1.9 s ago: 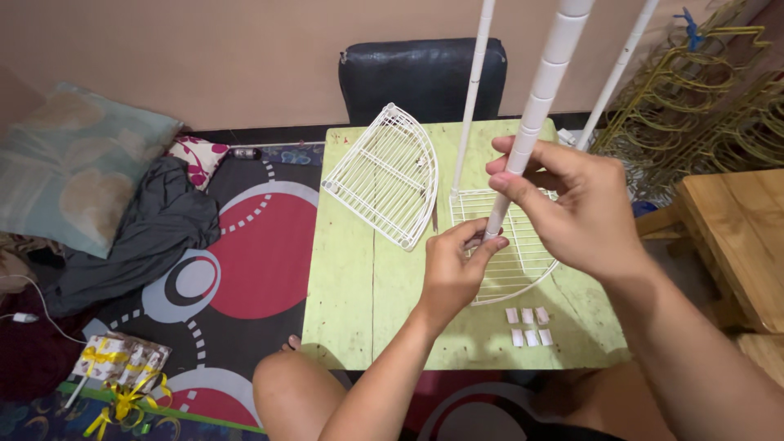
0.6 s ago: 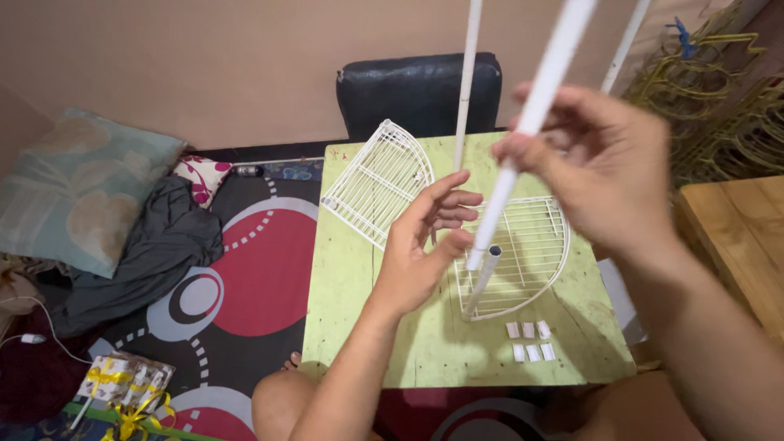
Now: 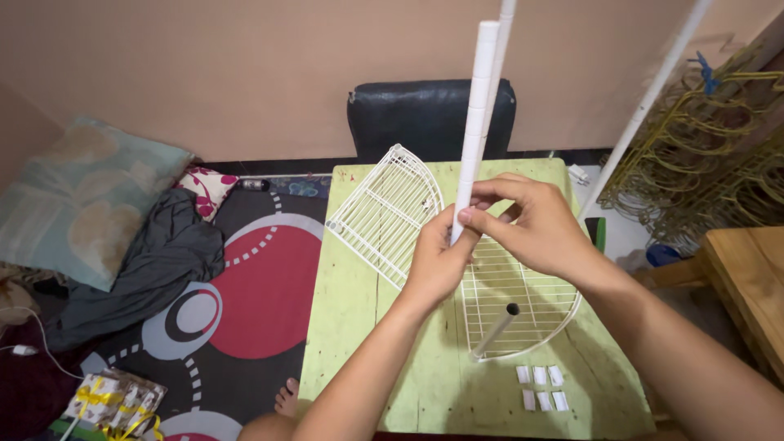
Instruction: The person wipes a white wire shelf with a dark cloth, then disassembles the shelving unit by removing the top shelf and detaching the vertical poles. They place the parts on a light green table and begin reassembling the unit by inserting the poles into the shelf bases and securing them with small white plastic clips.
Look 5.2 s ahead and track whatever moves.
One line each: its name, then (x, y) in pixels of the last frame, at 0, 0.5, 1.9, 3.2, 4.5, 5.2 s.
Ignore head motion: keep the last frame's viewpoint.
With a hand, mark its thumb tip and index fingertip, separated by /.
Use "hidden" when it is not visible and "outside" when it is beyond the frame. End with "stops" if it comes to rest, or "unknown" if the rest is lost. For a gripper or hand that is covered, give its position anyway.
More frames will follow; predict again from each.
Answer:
white pole section: (473, 132) (434, 130) (513, 105) (642, 81) (645, 74) (594, 103)
white pole section: (502, 43) (502, 43) (548, 92) (671, 68) (673, 69) (616, 99)
white pole section: (676, 51) (676, 51) (676, 51) (688, 61) (706, 47) (665, 97)
left hand: (476, 220)/(482, 206) (482, 160)/(465, 140) (536, 109)/(540, 101) (652, 131)/(632, 108) (652, 129)/(635, 109) (622, 98)/(623, 114)
right hand: (468, 214)/(466, 192) (496, 132)/(512, 107) (519, 187)/(514, 169) (664, 81)/(676, 67) (698, 58)/(706, 50) (650, 134)/(650, 108)

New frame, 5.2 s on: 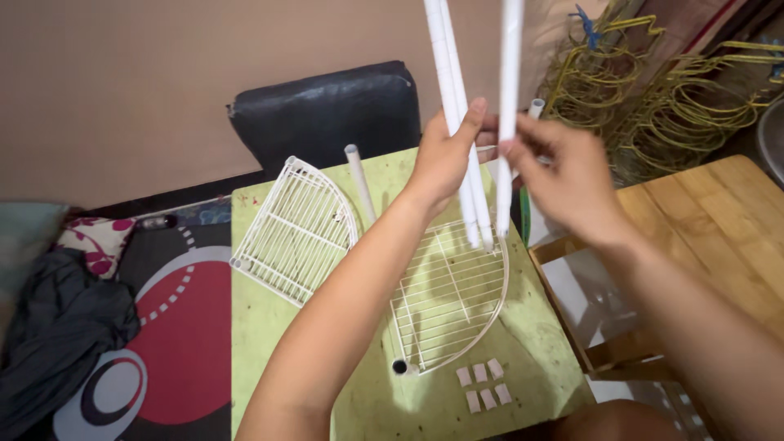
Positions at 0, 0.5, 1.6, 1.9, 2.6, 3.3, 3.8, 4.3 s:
white pole section: (450, 110) (360, 176) (295, 397) (309, 386) (334, 384) stops
white pole section: (462, 110) (381, 174) (301, 395) (315, 385) (338, 378) stops
white pole section: (508, 104) (393, 171) (305, 388) (320, 377) (346, 366) stops
left hand: (478, 101)/(488, 113) (373, 128)/(410, 120) (333, 386)/(344, 388) (343, 385)/(351, 397) (353, 395)/(347, 401) (392, 395)/(389, 373) (402, 388)/(401, 372) (401, 386)/(400, 374)
right hand: (507, 143)/(504, 111) (436, 220)/(453, 173) outside/(329, 419) outside/(351, 399) (403, 409)/(409, 393) (409, 392)/(411, 379) stops

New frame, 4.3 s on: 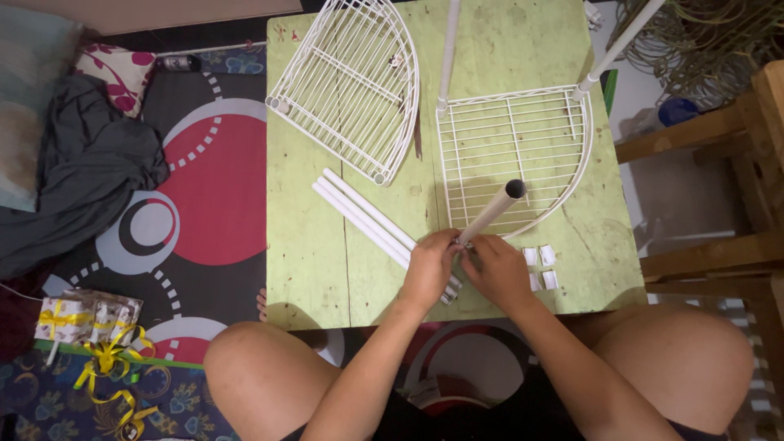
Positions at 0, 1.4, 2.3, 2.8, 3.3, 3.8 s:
white hollow upright tube: (488, 217) (503, 213) (492, 198) stops
small white plastic clip: hidden hidden (476, 262) (493, 268) (498, 248) (501, 250)
left hand: (457, 244)/(458, 232) (462, 249)/(458, 237) (467, 259)/(476, 250) (494, 268)/(492, 261) (500, 246)/(496, 241) (493, 255)/(490, 243)
right hand: (464, 254)/(469, 238) (470, 247)/(467, 228) (490, 261)/(486, 246) (506, 282)/(506, 265) (508, 260)/(509, 247) (510, 262)/(513, 249)

